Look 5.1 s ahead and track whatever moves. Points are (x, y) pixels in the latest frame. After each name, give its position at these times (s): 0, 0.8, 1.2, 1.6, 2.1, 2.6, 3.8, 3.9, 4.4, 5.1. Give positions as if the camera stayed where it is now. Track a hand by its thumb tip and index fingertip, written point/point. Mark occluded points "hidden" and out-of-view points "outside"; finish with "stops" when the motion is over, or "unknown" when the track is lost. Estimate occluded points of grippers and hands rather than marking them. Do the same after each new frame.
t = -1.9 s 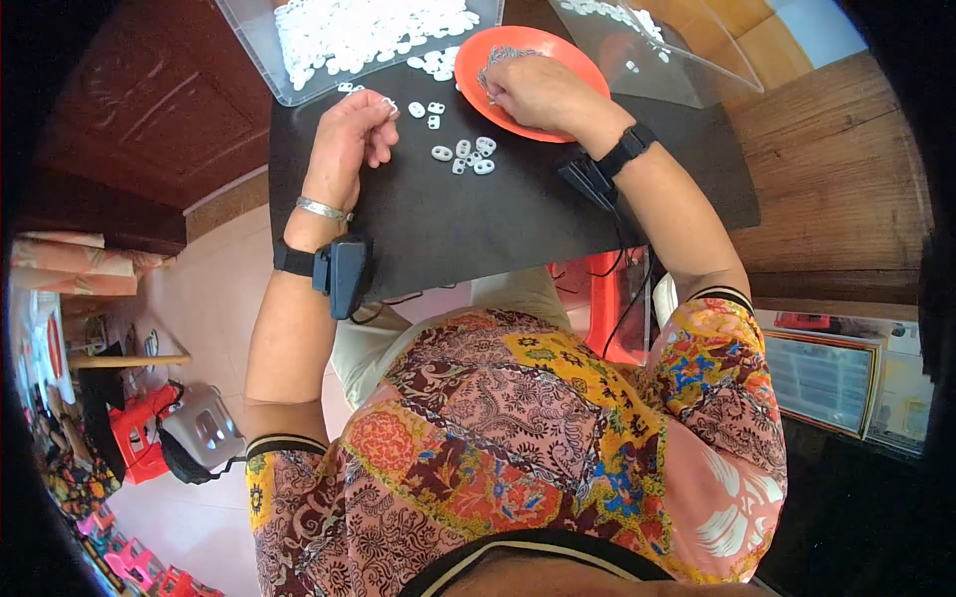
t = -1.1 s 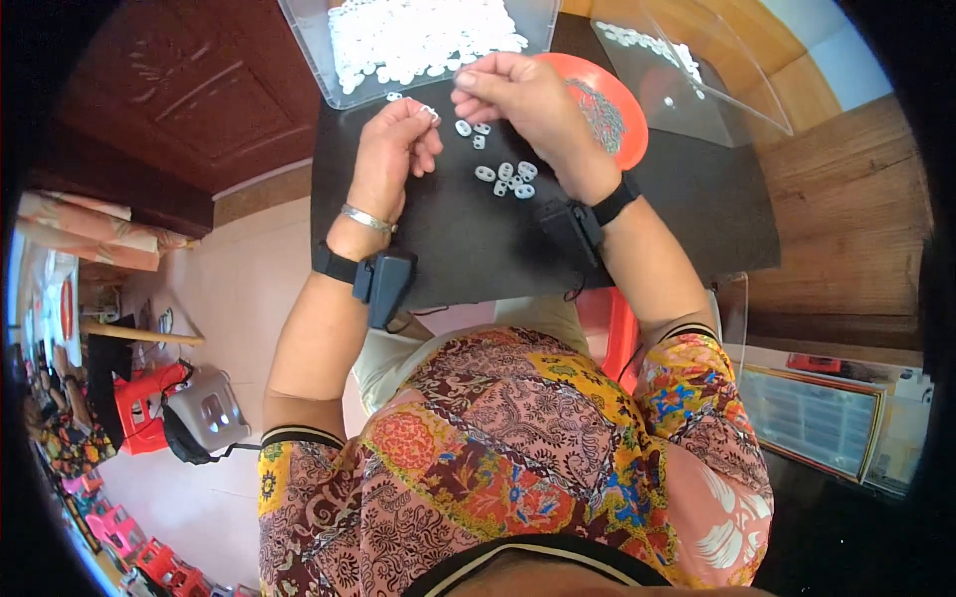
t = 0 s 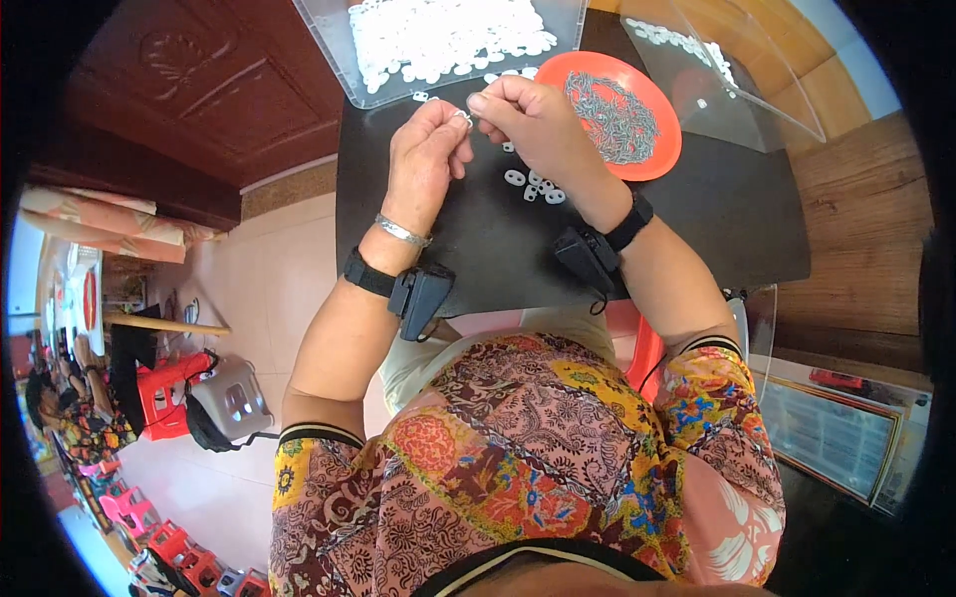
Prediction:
white two-hole plastic insert: (463, 116) (465, 126) (463, 113) (471, 117) (465, 124) (457, 111) (395, 90) (393, 91) (438, 103) (444, 110)
small metal spring: (471, 112) (470, 108) (469, 106) (468, 106) (467, 106) (466, 105) (409, 89) (415, 90) (443, 97) (449, 104)
white oval cord-lock shell: (433, 102) (433, 102) (433, 102) (433, 102) (433, 102) hidden hidden hidden (482, 103) (467, 109)
left hand: (460, 117)/(468, 134) (461, 123)/(471, 141) (458, 112)/(465, 125) (467, 114)/(473, 130) (464, 122)/(473, 138) (451, 111)/(461, 125) (381, 84)/(392, 81) (386, 92)/(396, 91) (427, 101)/(441, 107) (432, 108)/(450, 118)
right hand: (474, 102)/(481, 119) (466, 111)/(473, 130) (484, 97)/(476, 101) (485, 110)/(485, 112) (481, 117)/(486, 121) (489, 113)/(487, 110) (448, 96)/(440, 91) (461, 103)/(448, 99) (482, 94)/(468, 93) (479, 100)/(461, 96)

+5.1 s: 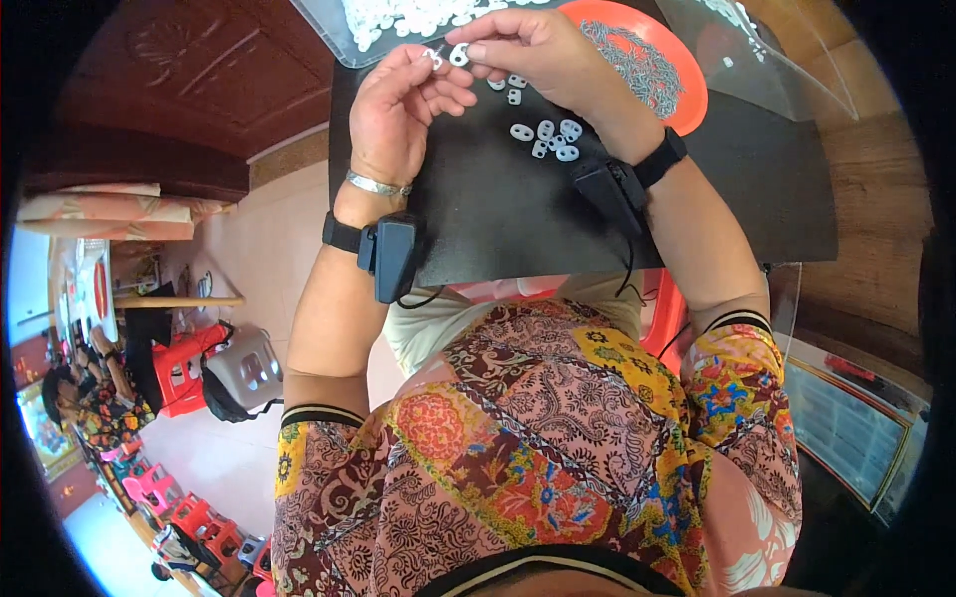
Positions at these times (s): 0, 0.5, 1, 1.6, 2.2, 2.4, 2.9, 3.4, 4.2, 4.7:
white two-hole plastic insert: (433, 58) (421, 57) (445, 65) (437, 64) (448, 69) (448, 71) stops
white oval cord-lock shell: (460, 55) (459, 59) (464, 62) (457, 50) (462, 49) (460, 54) (453, 61) (451, 63) (448, 67) (444, 70)
left hand: (420, 57)/(441, 66) (408, 57)/(430, 66) (431, 62)/(450, 71) (431, 63)/(446, 71) (445, 70)/(455, 74) (445, 73)/(456, 77) (440, 70)/(455, 78) (443, 65)/(460, 79) (427, 61)/(453, 74) (424, 64)/(447, 81)
right hand: (470, 44)/(453, 42) (466, 53)/(463, 58) (463, 55)/(443, 41) (476, 46)/(462, 36) (475, 43)/(467, 41) (473, 49)/(465, 46) (461, 73)/(453, 54) (453, 83)/(448, 58) (457, 83)/(450, 71) (449, 81)/(435, 64)

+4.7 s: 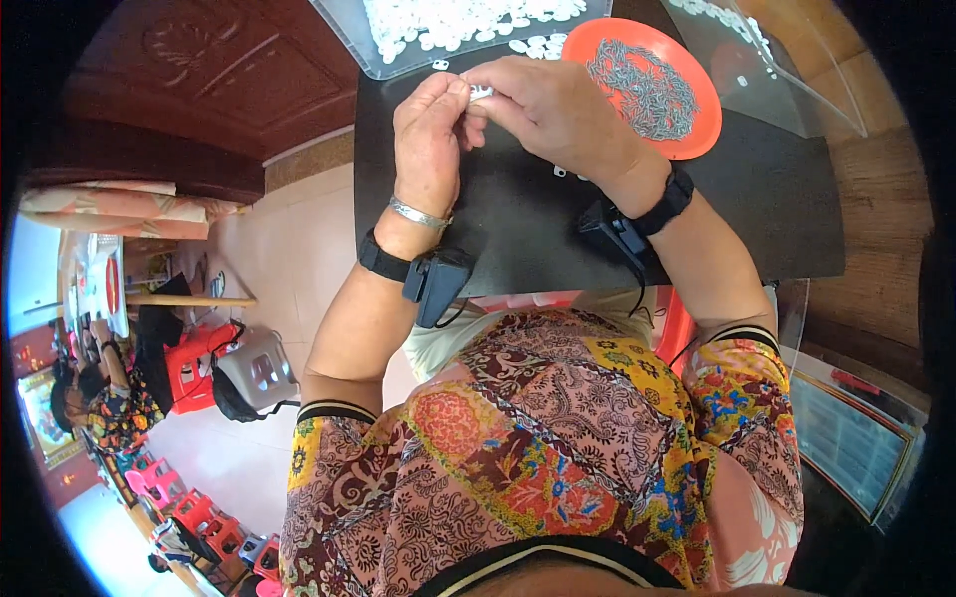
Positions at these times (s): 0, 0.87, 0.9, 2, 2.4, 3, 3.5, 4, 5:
white two-hole plastic insert: (478, 96) hidden hidden (498, 113) (495, 106) (495, 119) (498, 110) stops
white oval cord-lock shell: (481, 91) hidden hidden (499, 110) (497, 100) (490, 98) (497, 99) (497, 102) (501, 108)
left hand: (459, 83)/(481, 100) (467, 93)/(488, 113) (467, 92)/(489, 112) (476, 103)/(496, 114) (475, 90)/(492, 107) (476, 91)/(488, 112) (479, 92)/(497, 111) stops
right hand: (484, 102)/(470, 83) (497, 115)/(484, 98) (497, 116)/(483, 99) (498, 119)/(487, 102) (503, 114)/(482, 87) (497, 127)/(480, 92) (502, 122)/(489, 92) (494, 124)/(487, 93) (504, 126)/(496, 105)

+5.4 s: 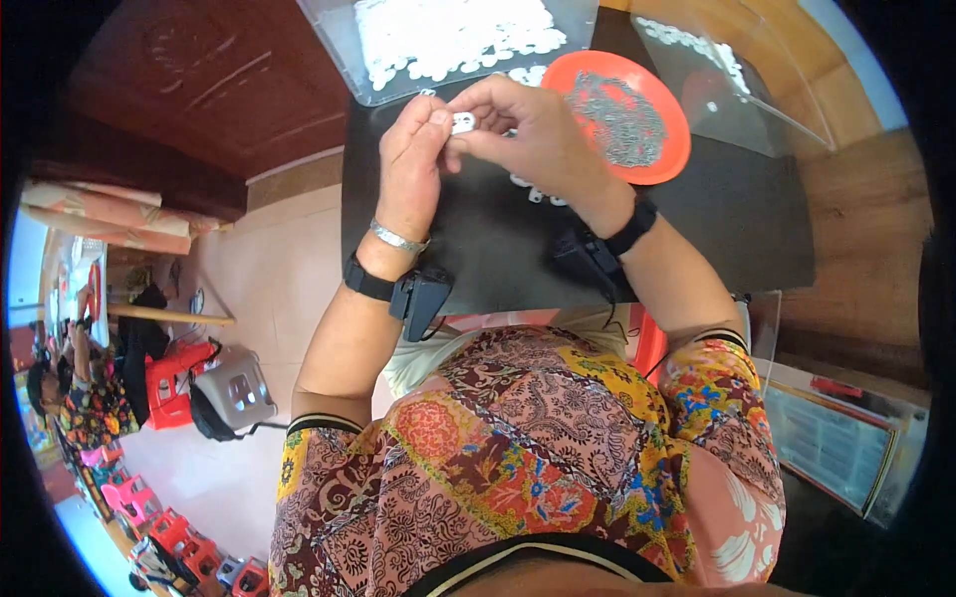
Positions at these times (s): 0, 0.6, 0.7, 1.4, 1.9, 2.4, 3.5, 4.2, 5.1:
white two-hole plastic insert: hidden (507, 139) (507, 139) (480, 125) (461, 115) (455, 114) (447, 117) (462, 107) (460, 111)
left hand: (443, 111)/(460, 128) (420, 95)/(435, 114) (408, 89)/(423, 103) (429, 103)/(438, 117) (461, 118)/(464, 134) (453, 113)/(457, 125) (438, 112)/(438, 124) (462, 109)/(465, 115) (440, 104)/(451, 110)
right hand: (460, 142)/(453, 117) outside outside (499, 131)/(507, 127) (459, 106)/(465, 110) (574, 111)/(573, 104) (577, 92)/(599, 96) (482, 78)/(478, 90) (441, 102)/(441, 104)

